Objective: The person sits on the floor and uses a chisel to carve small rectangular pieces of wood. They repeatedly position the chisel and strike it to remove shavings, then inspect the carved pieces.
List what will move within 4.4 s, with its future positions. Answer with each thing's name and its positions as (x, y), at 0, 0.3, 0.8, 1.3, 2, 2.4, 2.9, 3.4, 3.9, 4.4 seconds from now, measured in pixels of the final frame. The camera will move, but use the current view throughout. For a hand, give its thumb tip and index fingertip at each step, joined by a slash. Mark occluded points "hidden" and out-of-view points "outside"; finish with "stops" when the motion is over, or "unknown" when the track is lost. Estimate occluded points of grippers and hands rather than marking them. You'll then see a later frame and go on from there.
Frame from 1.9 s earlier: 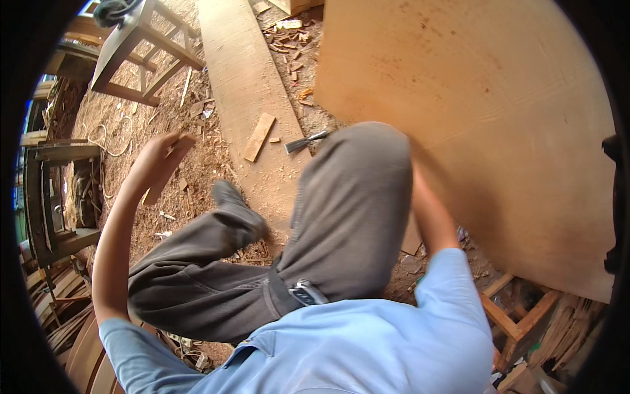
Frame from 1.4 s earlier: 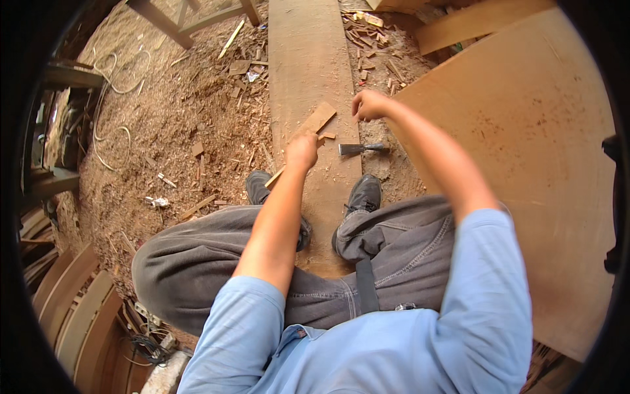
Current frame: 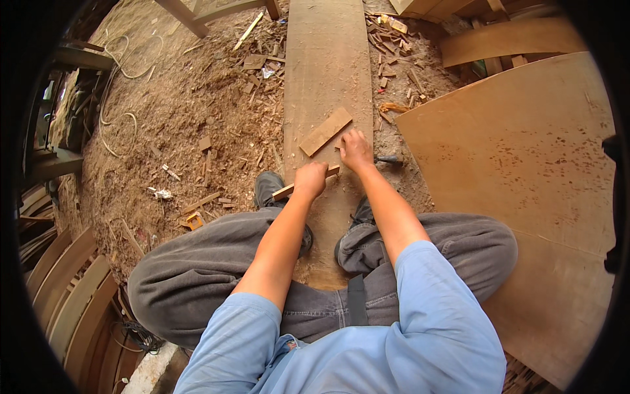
long narrow wooden strip: (306, 183) (307, 185) (308, 187) (307, 184) (308, 172) (308, 175) (306, 164) (310, 166) stops
small wooden block: (339, 147) (341, 120) (323, 102) stops
small wooden block: hidden hidden (324, 99) (324, 99) (324, 99) (325, 104) (345, 146) (344, 158) stops
left hand: (322, 173)/(322, 173) (322, 175)/(322, 175) (322, 180)/(324, 176) (323, 176)/(322, 174) (316, 166)/(318, 163) (318, 170)/(318, 166) (314, 159)/(318, 153) (318, 163)/(321, 159) (328, 161)/(328, 159) (338, 161)/(336, 157)
right hand: (343, 148)/(345, 141) (340, 125)/(344, 118) (327, 109)/(328, 98) (349, 114)/(352, 104) (343, 116)/(344, 106) (330, 106)/(330, 101) (344, 148)/(344, 143) (344, 161)/(347, 156) stops

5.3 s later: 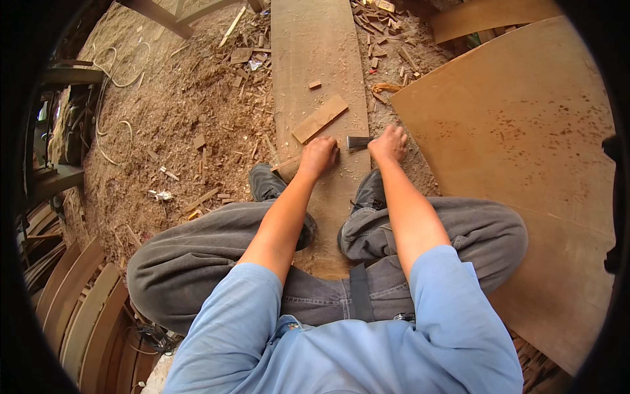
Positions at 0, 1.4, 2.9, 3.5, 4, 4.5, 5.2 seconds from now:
wide steel chisel: (371, 143) (353, 135) (347, 141) (345, 142) (343, 143) (340, 145) (336, 135)
left hand: (335, 148)/(332, 145) (337, 147)/(333, 143) (337, 147)/(332, 143) (334, 146)/(330, 144) (334, 144)/(330, 142) (324, 146)/(326, 144) (320, 145)/(321, 146)
right hand: (373, 143)/(383, 130) (363, 119)/(378, 110) (357, 125)/(374, 115) (354, 128)/(369, 113) (355, 127)/(368, 114) (353, 135)/(356, 116) (348, 117)/(347, 98)

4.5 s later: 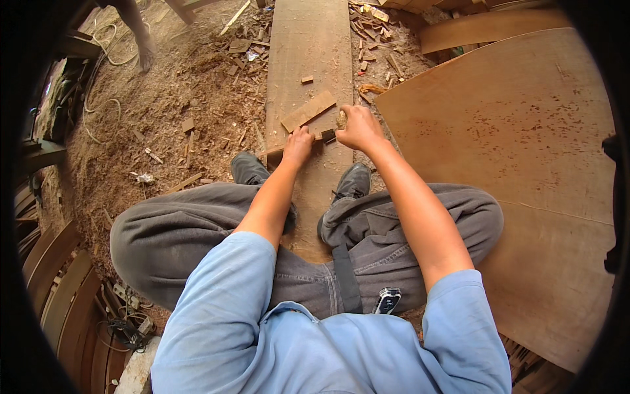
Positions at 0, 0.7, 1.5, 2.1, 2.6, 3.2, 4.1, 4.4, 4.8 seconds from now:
long narrow wooden strip: (289, 149) (289, 144) (289, 140) (289, 137) (289, 136) (286, 142) (290, 130) (292, 146) (289, 126)
wide steel chisel: (335, 131) (331, 123) (328, 113) (328, 112) (329, 114) (325, 114) (329, 98) (328, 114) (331, 95)
left hand: (309, 141)/(311, 140) (306, 139)/(307, 141) (309, 134)/(310, 133) (307, 134)/(308, 135) (306, 131)/(307, 133) (307, 134)/(306, 136) (309, 129)/(311, 129) (307, 140)/(308, 139) (310, 124)/(311, 124)
right hand: (341, 129)/(345, 112) (339, 111)/(339, 95) (333, 109)/(334, 101) (337, 108)/(334, 97) (337, 102)/(335, 95) (333, 105)/(329, 94) (336, 99)/(333, 88) (333, 111)/(331, 105) (337, 95)/(335, 79)

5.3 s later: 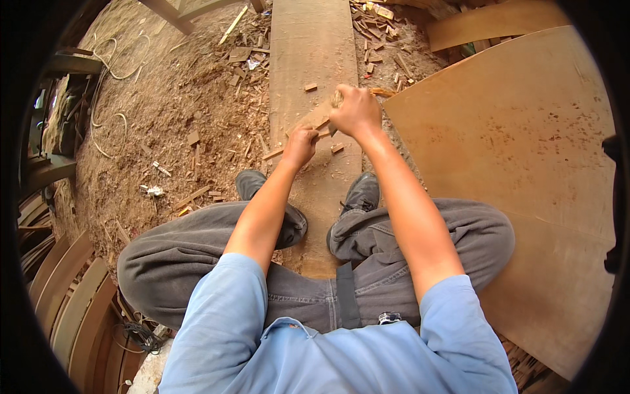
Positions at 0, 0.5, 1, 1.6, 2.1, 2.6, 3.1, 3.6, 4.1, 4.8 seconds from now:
long narrow wooden strip: (295, 145) (297, 155) (299, 158) (300, 154) (297, 139) (299, 157) (295, 147) (297, 154) (309, 104) (280, 113)
wide steel chisel: (334, 118) (330, 125) (322, 129) (329, 121) (335, 115) (330, 126) (335, 127) (330, 138) (355, 80) (312, 82)
left hand: (315, 139)/(315, 139) (313, 148)/(314, 148) (315, 145)/(316, 144) (316, 136)/(318, 136) (317, 131)/(317, 131) (316, 152)/(316, 151) (313, 143)/(314, 140) (317, 149)/(316, 148) (332, 99)/(330, 99) (301, 107)/(301, 104)
right hand: (342, 108)/(341, 102) (336, 116)/(334, 115) (332, 121)/(329, 116) (339, 111)/(336, 106) (345, 100)/(341, 96) (331, 126)/(329, 115) (341, 117)/(345, 97) (338, 132)/(341, 116) (364, 64)/(366, 52) (320, 69)/(321, 58)

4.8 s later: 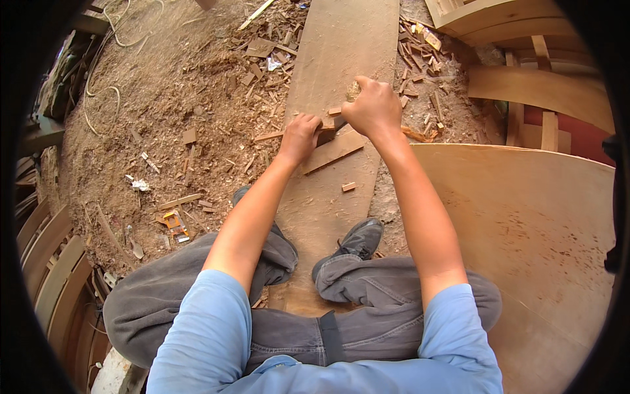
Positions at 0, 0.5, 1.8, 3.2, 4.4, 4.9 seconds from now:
long narrow wooden strip: (293, 131) (308, 115) (296, 134) stops
wide steel chisel: (344, 116) (359, 97) (337, 205) (348, 209) stops
small wooden block: (348, 187) (348, 187) (348, 187) (331, 106) (335, 102) (336, 105)
left hand: (318, 129)/(319, 126) (326, 113)/(325, 111) (318, 129)/(320, 124) stops
right hand: (356, 101)/(359, 85) (377, 83)/(376, 69) (350, 183)/(356, 187) (340, 112)/(336, 104) (342, 108)/(341, 104) (335, 110)/(338, 106)

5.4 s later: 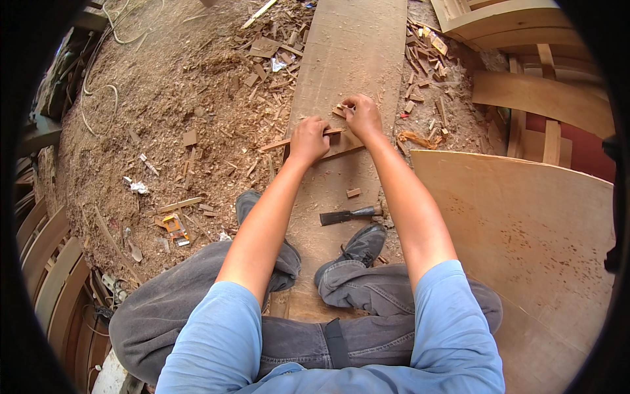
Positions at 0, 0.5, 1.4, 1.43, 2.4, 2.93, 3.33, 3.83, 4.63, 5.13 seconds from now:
long narrow wooden strip: (300, 140) (301, 139) (302, 141) (302, 141) (303, 139) (309, 172) (307, 170) (304, 173) (310, 173) (309, 173)
wide steel chisel: (351, 214) (351, 214) (351, 214) (351, 214) (351, 214) (350, 206) (368, 189) (369, 192) (367, 193) (364, 182)
small wooden block: (353, 193) (353, 193) (351, 186) (354, 177) (354, 99) stops
left hand: (325, 135)/(326, 129) (324, 136)/(326, 130) (325, 137)/(325, 131) (325, 137)/(325, 132) (327, 135)/(327, 128) (335, 166)/(333, 160) (331, 169)/(329, 156) (330, 173)/(327, 160) (331, 173)/(332, 165) (332, 173)/(332, 165)
right hand: (345, 110)/(344, 105) (343, 113)/(345, 107) (355, 182)/(356, 178) (355, 172)/(357, 169) (365, 134)/(373, 131) (366, 204)/(380, 182) (375, 176)/(387, 152) (365, 169)/(380, 161) (365, 161)/(369, 164) (362, 145)/(371, 158)

